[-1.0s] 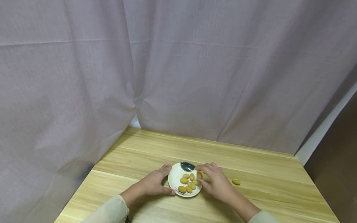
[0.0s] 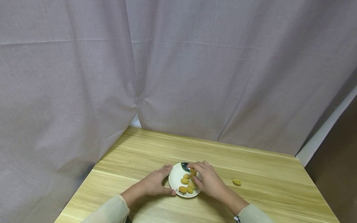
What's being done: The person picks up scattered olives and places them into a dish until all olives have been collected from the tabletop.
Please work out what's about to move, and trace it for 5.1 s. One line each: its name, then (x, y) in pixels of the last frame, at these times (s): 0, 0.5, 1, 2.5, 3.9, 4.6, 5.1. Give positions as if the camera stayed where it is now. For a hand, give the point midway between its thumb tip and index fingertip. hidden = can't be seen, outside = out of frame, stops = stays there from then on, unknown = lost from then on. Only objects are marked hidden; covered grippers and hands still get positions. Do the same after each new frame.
yellow olive: (237, 182) (237, 182) (237, 182) (237, 182) hidden (235, 182) (224, 176)
right hand: (196, 171) (194, 169) (193, 170) (201, 171) (240, 182) (237, 179) (225, 173)

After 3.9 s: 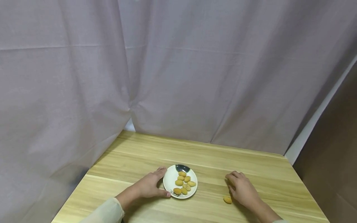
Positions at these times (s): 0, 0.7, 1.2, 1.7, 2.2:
yellow olive: hidden (228, 181) (217, 176) (204, 173) (193, 172)
right hand: (233, 182) (229, 178) (218, 173) (206, 171) (196, 170)

